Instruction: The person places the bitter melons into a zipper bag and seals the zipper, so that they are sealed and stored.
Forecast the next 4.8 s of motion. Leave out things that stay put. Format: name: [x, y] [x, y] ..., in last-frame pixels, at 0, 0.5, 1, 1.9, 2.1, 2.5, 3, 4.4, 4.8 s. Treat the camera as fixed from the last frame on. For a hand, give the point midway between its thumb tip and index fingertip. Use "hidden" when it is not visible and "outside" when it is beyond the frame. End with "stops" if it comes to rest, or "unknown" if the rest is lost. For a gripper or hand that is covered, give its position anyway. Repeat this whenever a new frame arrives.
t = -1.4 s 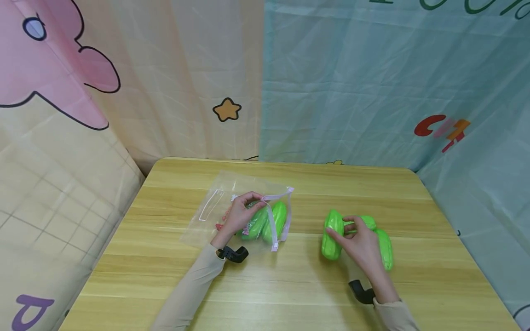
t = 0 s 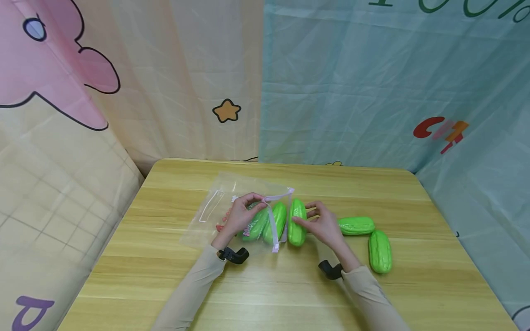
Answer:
green bitter melon: [297, 222] [292, 222] [291, 222] [288, 222] [287, 222] [286, 222] stops
green bitter melon: [275, 222] [275, 222] [274, 223] [272, 223] [271, 222] [268, 223] [267, 224] stops

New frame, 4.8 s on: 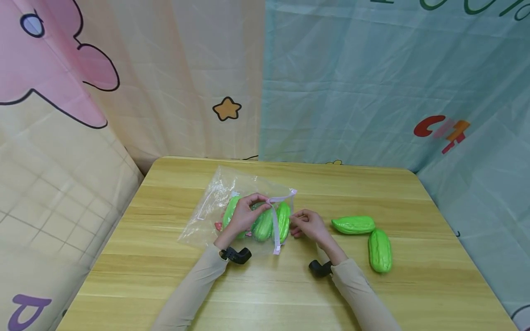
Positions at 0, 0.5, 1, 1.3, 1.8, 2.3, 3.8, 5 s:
green bitter melon: [353, 224] [353, 224] [353, 224] [353, 224] [352, 224] [351, 223] [338, 222] [320, 219]
right hand: [290, 220] [303, 217] [322, 220] [333, 221] [343, 226] [346, 228] [337, 227] [318, 220]

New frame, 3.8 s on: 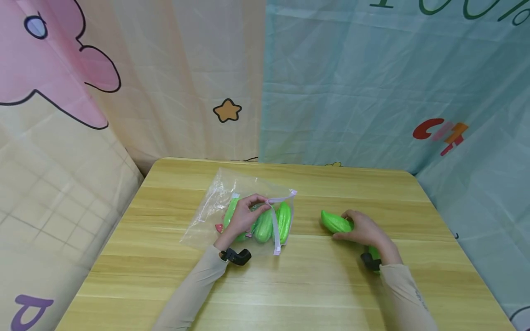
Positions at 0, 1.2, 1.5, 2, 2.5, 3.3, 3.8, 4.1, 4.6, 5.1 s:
green bitter melon: [338, 223] [321, 221] [318, 222] [310, 223] [304, 224] [300, 223] [298, 224] [297, 225] stops
right hand: [337, 229] [319, 222] [317, 221] [309, 223] [305, 222] [301, 221] [301, 223] [299, 223] stops

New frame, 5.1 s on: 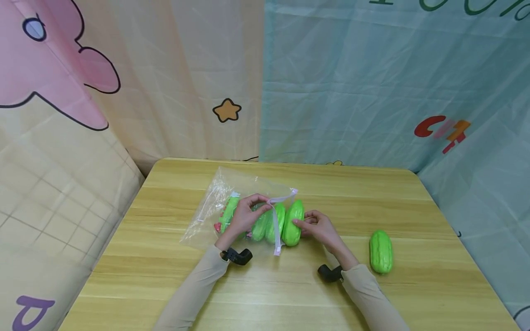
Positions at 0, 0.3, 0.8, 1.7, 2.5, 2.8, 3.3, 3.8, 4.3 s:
green bitter melon: [276, 222] [274, 223] [272, 223] [268, 224] [265, 224] stops
green bitter melon: [229, 213] [228, 213] [226, 213] [223, 213] [219, 213] stops
right hand: [296, 221] [295, 221] [294, 221] [291, 222] [287, 222] [286, 223] [287, 223] [290, 223] [317, 218]

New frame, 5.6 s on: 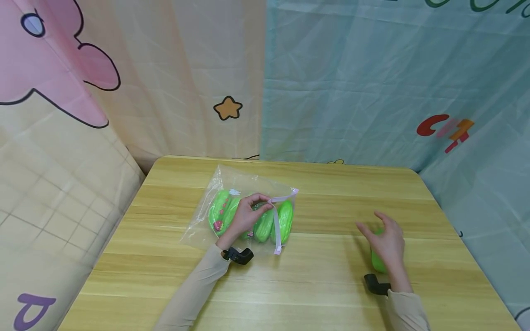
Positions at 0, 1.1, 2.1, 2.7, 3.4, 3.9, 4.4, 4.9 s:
green bitter melon: [380, 251] [381, 251] [374, 250] [368, 245] [361, 237] [353, 233] [340, 231] [326, 230]
right hand: [368, 219] [378, 234] [375, 237] [369, 232] [363, 223] [354, 221] [343, 219] [331, 220]

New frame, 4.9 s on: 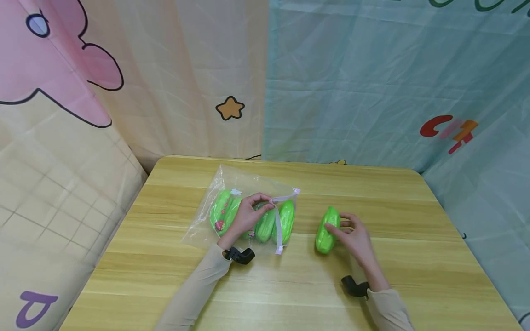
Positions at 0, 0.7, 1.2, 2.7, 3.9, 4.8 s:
green bitter melon: [328, 231] [312, 228] [304, 226] [298, 225] [293, 224] [292, 223]
right hand: [332, 221] [316, 220] [308, 220] [302, 220] [297, 217] [295, 217]

